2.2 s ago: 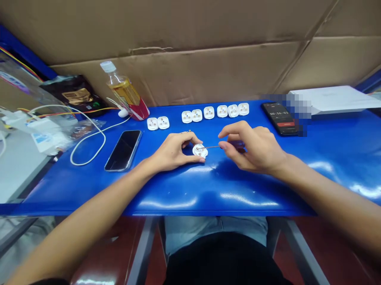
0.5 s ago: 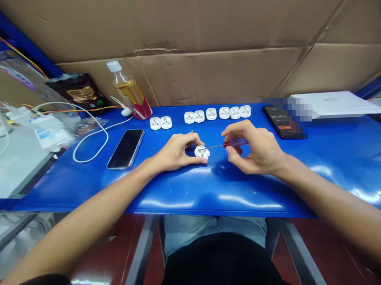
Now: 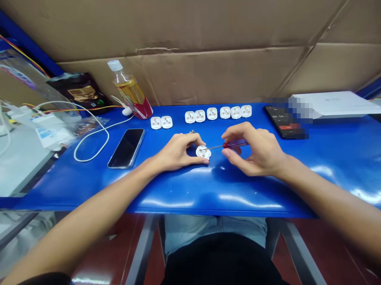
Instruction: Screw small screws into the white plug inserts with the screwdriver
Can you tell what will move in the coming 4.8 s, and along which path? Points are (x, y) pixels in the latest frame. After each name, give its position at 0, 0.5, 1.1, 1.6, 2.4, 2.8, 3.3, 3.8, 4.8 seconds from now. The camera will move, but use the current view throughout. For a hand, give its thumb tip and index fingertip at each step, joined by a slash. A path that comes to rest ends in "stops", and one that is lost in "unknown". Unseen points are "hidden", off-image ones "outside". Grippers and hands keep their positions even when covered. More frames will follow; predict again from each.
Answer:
white plug insert: (203, 153) (203, 153) (203, 153) (203, 153) (202, 152) (202, 151) (194, 145) (188, 143) (188, 149)
red-handled screwdriver: (226, 146) (225, 147) (225, 147) (225, 147) (224, 147) (223, 145) (226, 137) (228, 138) (227, 141)
left hand: (211, 164)/(204, 150) (211, 164)/(205, 150) (211, 164)/(205, 150) (210, 165)/(205, 149) (210, 163)/(205, 149) (209, 162)/(204, 148) (200, 155)/(196, 140) (190, 149)/(190, 134) (190, 144)/(191, 143)
right hand: (224, 150)/(222, 140) (224, 147)/(223, 138) (226, 149)/(222, 140) (226, 146)/(224, 138) (223, 147)/(221, 142) (223, 146)/(223, 142) (225, 141)/(225, 131) (227, 140)/(227, 133) (227, 142)/(226, 136)

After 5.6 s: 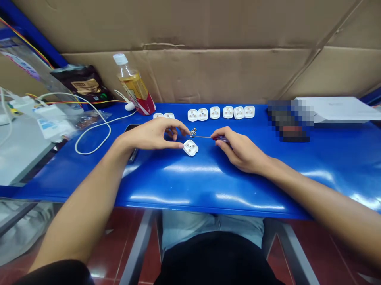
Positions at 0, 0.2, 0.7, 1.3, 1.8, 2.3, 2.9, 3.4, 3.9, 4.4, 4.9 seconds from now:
red-handled screwdriver: (215, 138) (215, 138) (216, 139) (218, 134) (222, 130) (220, 133) (220, 139) (219, 138) (223, 136) stops
left hand: (187, 148)/(192, 136) (186, 153)/(193, 139) (188, 154)/(192, 142) (194, 152)/(192, 144) (196, 134)/(195, 124) (198, 131)/(196, 129) (195, 131)/(195, 129) (195, 133)/(195, 126) (199, 141)/(200, 133) (198, 137)/(196, 135) (196, 138)/(195, 135)
right hand: (217, 143)/(212, 140) (217, 143)/(212, 140) (216, 143)/(211, 139) (220, 139)/(215, 135) (227, 137)/(220, 131) (226, 141)/(217, 136) (226, 143)/(219, 140) (224, 143)/(218, 140) (228, 143)/(221, 138) stops

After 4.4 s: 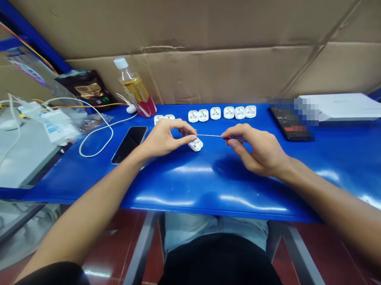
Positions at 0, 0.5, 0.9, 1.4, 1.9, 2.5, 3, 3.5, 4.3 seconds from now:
left hand: (198, 138)/(196, 136) (197, 139)/(195, 137) (196, 142)/(197, 139) (197, 142)/(198, 142) (198, 147)/(202, 136) (197, 154)/(198, 137) stops

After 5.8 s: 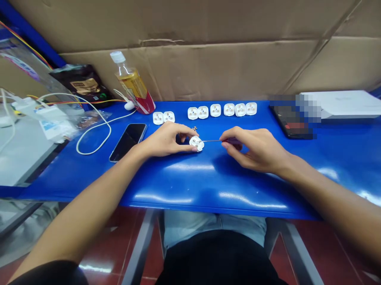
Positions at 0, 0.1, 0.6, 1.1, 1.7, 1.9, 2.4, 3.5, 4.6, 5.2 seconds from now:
white plug insert: (196, 143) (197, 144) (201, 147) (206, 150) stops
red-handled screwdriver: (223, 141) (223, 142) (228, 140) (233, 143) (232, 142) stops
left hand: (200, 152)/(201, 141) (200, 151)/(201, 141) (204, 155)/(204, 144) (209, 158)/(209, 146) stops
right hand: (226, 147)/(221, 143) (224, 146)/(222, 142) (230, 142)/(227, 132) (236, 139)/(234, 137) (234, 137)/(232, 135) (233, 141)/(230, 138) (229, 141)/(227, 138) (234, 135)/(230, 130) (231, 141)/(229, 131) (231, 141)/(228, 130)

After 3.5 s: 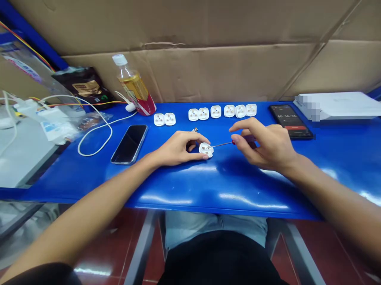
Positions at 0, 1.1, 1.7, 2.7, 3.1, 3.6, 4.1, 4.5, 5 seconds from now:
right hand: (234, 136)/(231, 131) (232, 142)/(230, 132) (231, 142)/(229, 131) (232, 142)/(228, 132) (233, 142)/(228, 131) (231, 142)/(227, 132) (231, 139)/(229, 131) (229, 140)/(230, 133) (230, 143)/(229, 136)

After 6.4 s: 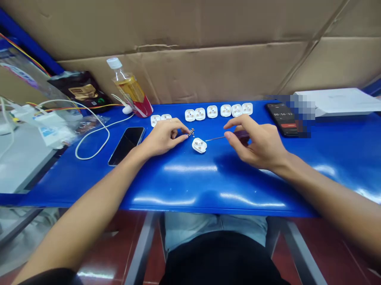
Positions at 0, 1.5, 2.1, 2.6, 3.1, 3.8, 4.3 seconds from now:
small metal screw: (190, 134) (196, 128) (197, 129) (196, 129) (199, 131) stops
left hand: (191, 136)/(191, 134) (198, 129)/(195, 126) (200, 130)/(197, 128) (199, 129)/(197, 127) (200, 133)/(197, 129) (203, 138)/(199, 130) (203, 139)/(200, 129)
right hand: (227, 137)/(225, 130) (228, 139)/(222, 135) (230, 138)/(223, 137) (230, 140)/(223, 138) (231, 136)/(227, 134) (229, 139)/(225, 136) (230, 139)/(225, 136)

